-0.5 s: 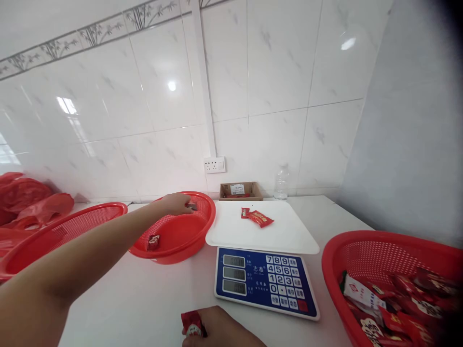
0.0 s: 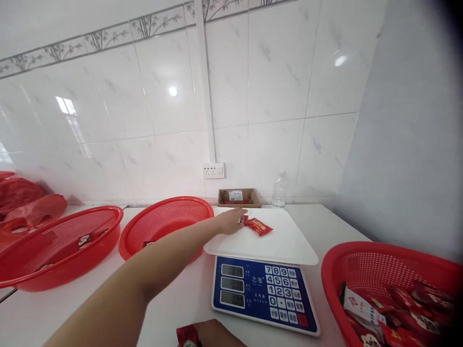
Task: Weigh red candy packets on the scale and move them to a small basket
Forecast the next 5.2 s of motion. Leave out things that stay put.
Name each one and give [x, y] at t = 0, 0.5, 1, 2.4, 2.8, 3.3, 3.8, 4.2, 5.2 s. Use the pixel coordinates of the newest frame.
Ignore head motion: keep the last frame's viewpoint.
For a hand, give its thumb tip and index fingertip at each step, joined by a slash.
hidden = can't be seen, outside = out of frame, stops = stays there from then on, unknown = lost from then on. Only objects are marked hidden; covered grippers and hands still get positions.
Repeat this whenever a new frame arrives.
red candy packet with white circle: [187, 340] [187, 341] [188, 341] [194, 338] [202, 322] [196, 283] [184, 243] [194, 242] [194, 242]
small red candy: [244, 220] [215, 233] [185, 247] stops
left hand: [242, 224]/[247, 212] [215, 213]/[219, 215] [206, 207]/[211, 205] [182, 216]/[182, 216] [193, 314]/[193, 316] [182, 267]/[176, 277] [182, 248]/[186, 240] [217, 313]/[220, 325] unknown

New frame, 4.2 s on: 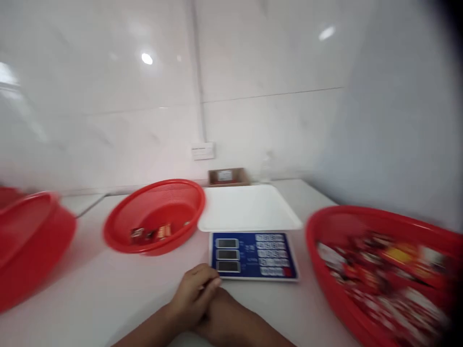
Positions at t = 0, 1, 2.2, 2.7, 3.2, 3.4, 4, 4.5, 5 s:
dark red candy packet with white lettering: hidden hidden hidden hidden [363, 228] [343, 213] [263, 205] [239, 210] [239, 210]
small red candy: hidden hidden hidden hidden hidden hidden [283, 219] [258, 217] [258, 217]
right hand: [192, 325]/[179, 306] [353, 264]/[337, 238] [378, 249]/[375, 252] [361, 287]/[332, 252] [361, 238]/[351, 234] [339, 223]/[339, 224] [256, 210]/[262, 213] [322, 231]/[320, 232] [338, 273]/[324, 259]

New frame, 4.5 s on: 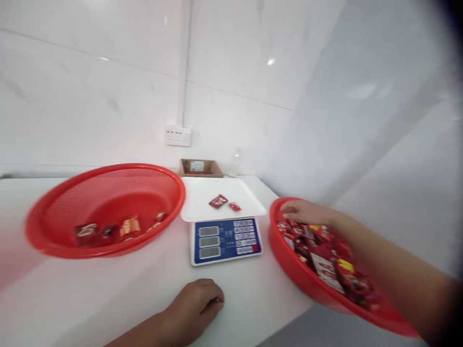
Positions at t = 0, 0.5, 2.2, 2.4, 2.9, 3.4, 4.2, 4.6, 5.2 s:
red candy packet with gold characters: hidden hidden hidden hidden hidden [293, 206] [242, 200] stops
small orange-red candy packet: hidden hidden hidden hidden hidden hidden [248, 245] [218, 286] [210, 295]
left hand: [221, 303]/[226, 310] [222, 299]/[225, 307] [221, 298]/[225, 306] [222, 299]/[226, 306] [224, 299]/[226, 306] [220, 300]/[226, 306] [226, 311]/[229, 282] [231, 300]/[229, 283] [229, 301]/[216, 306]
right hand: [285, 216]/[281, 217] [286, 245]/[277, 236] [293, 256]/[278, 242] [302, 239]/[288, 233] [306, 217]/[302, 216] [286, 195]/[286, 199] [244, 234]/[235, 230] [219, 270]/[210, 269] [222, 282]/[227, 304]

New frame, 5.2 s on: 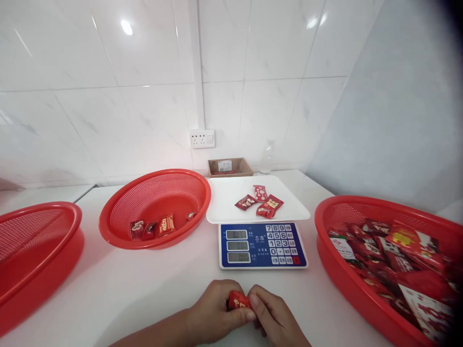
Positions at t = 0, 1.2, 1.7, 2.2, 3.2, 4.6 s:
small orange-red candy packet: [238, 302] [252, 210] [240, 207] [230, 205] stops
white packet with red logo and green edge: [342, 248] [342, 248] [342, 248] [342, 248] hidden [398, 238]
left hand: [256, 316]/[242, 316] [274, 217]/[264, 192] [266, 201]/[260, 190] [244, 189]/[238, 179] unknown

